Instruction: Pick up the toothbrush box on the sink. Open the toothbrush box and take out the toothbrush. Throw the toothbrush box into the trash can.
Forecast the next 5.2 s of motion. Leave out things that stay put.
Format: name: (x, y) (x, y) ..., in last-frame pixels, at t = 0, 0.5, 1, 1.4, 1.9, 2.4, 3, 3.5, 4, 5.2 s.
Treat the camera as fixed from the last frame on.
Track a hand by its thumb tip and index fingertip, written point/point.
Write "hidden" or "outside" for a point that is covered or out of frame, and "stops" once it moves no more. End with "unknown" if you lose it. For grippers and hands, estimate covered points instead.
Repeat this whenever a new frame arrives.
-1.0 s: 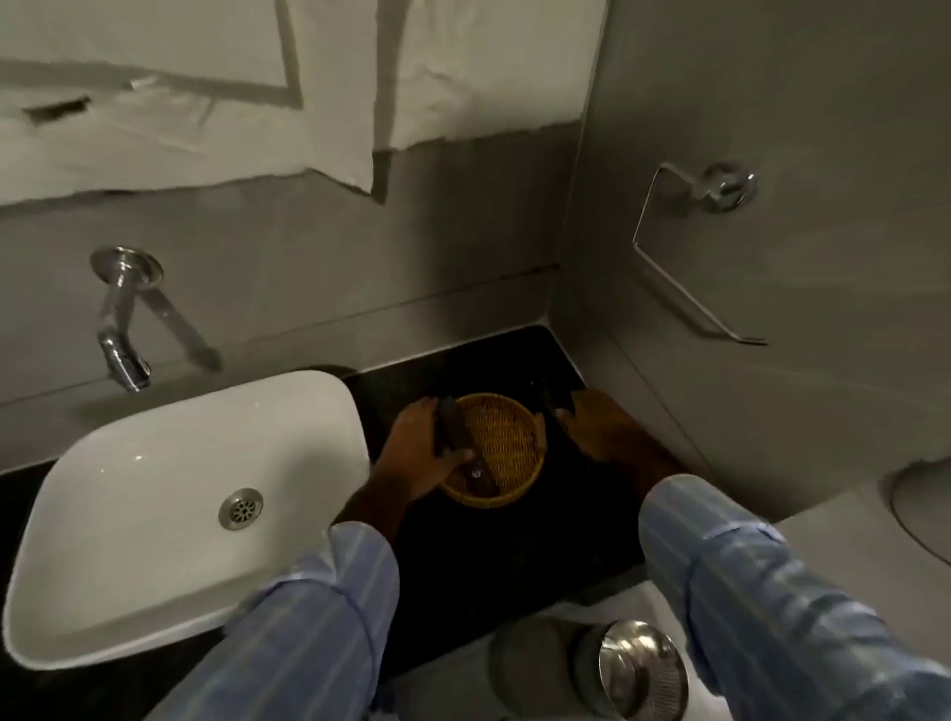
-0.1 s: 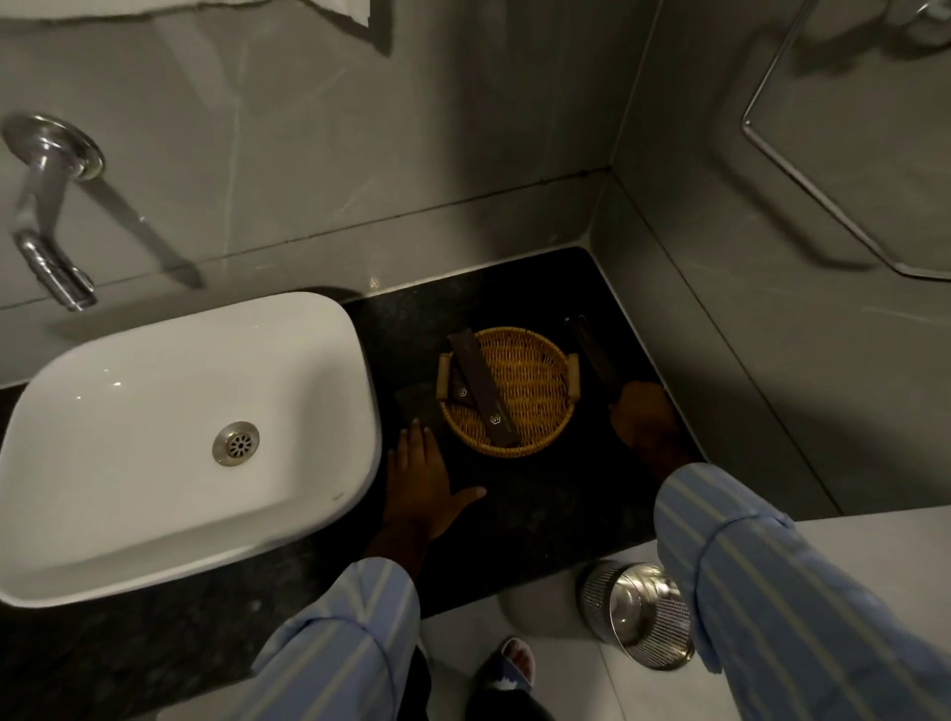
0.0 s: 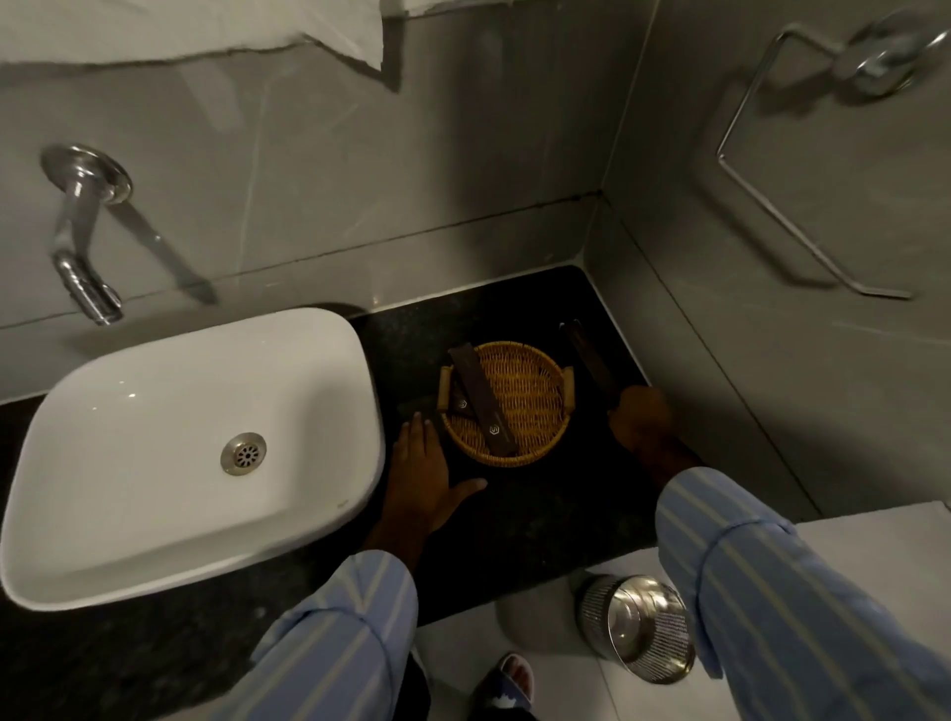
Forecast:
long dark brown toothbrush box: (597, 370) (587, 271) (630, 138) (663, 54) (638, 32) outside outside outside outside (656, 484)
white toothbrush: hidden hidden hidden hidden hidden hidden hidden hidden (520, 12) (624, 473)
small red and blue toothpaste tube: hidden hidden hidden hidden hidden hidden (554, 30) (568, 67) (472, 141) (616, 516)
left hand: (487, 475)/(425, 417) (522, 298)/(457, 235) (531, 18)/(539, 49) outside outside outside outside (586, 17)/(571, 16) (479, 120)/(482, 121) (620, 513)/(612, 497)
right hand: (613, 410)/(626, 413) (627, 331)/(649, 310) (703, 221)/(707, 203) (757, 147)/(759, 108) (694, 17)/(646, 104) outside outside outside outside (715, 510)/(706, 512)

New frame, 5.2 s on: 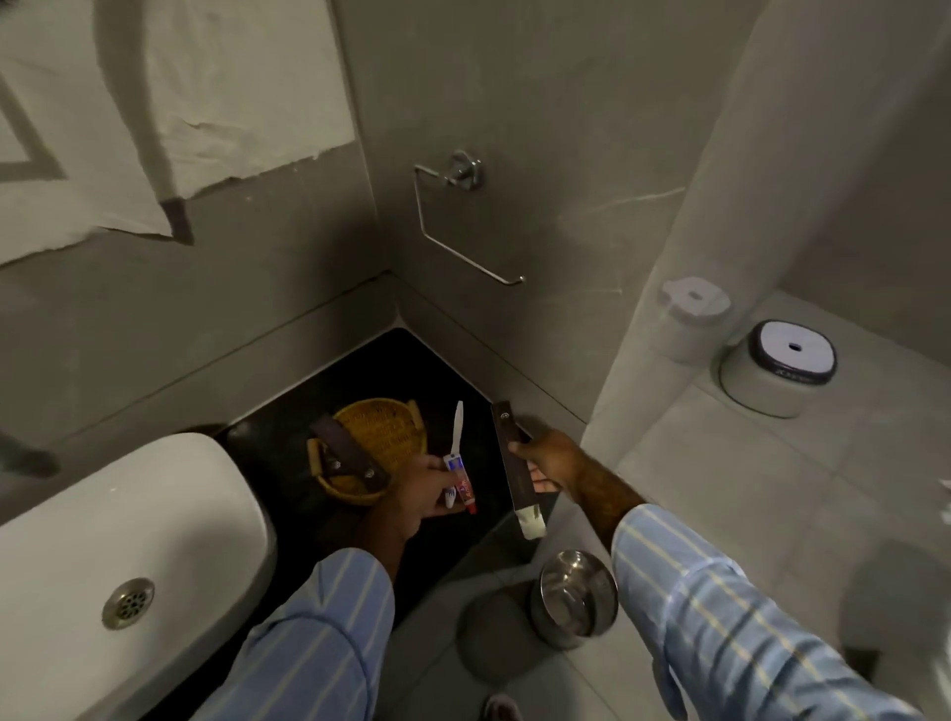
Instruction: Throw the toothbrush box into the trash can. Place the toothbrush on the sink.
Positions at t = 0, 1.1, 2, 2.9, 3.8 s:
long dark brown toothbrush box: (514, 464) (578, 602) (578, 602) hidden hidden
white toothbrush: (455, 450) (527, 519) (500, 433) (404, 392) (399, 419)
small red and blue toothpaste tube: (461, 483) (523, 556) (468, 413) (367, 408) (375, 435)
left hand: (460, 478)/(456, 472) (528, 550)/(522, 544) (469, 426)/(466, 404) (365, 407)/(355, 397) (369, 418)/(366, 411)
right hand: (512, 445)/(514, 452) (629, 551)/(641, 566) (483, 431)/(491, 440) (396, 364)/(400, 359) (392, 394)/(397, 400)

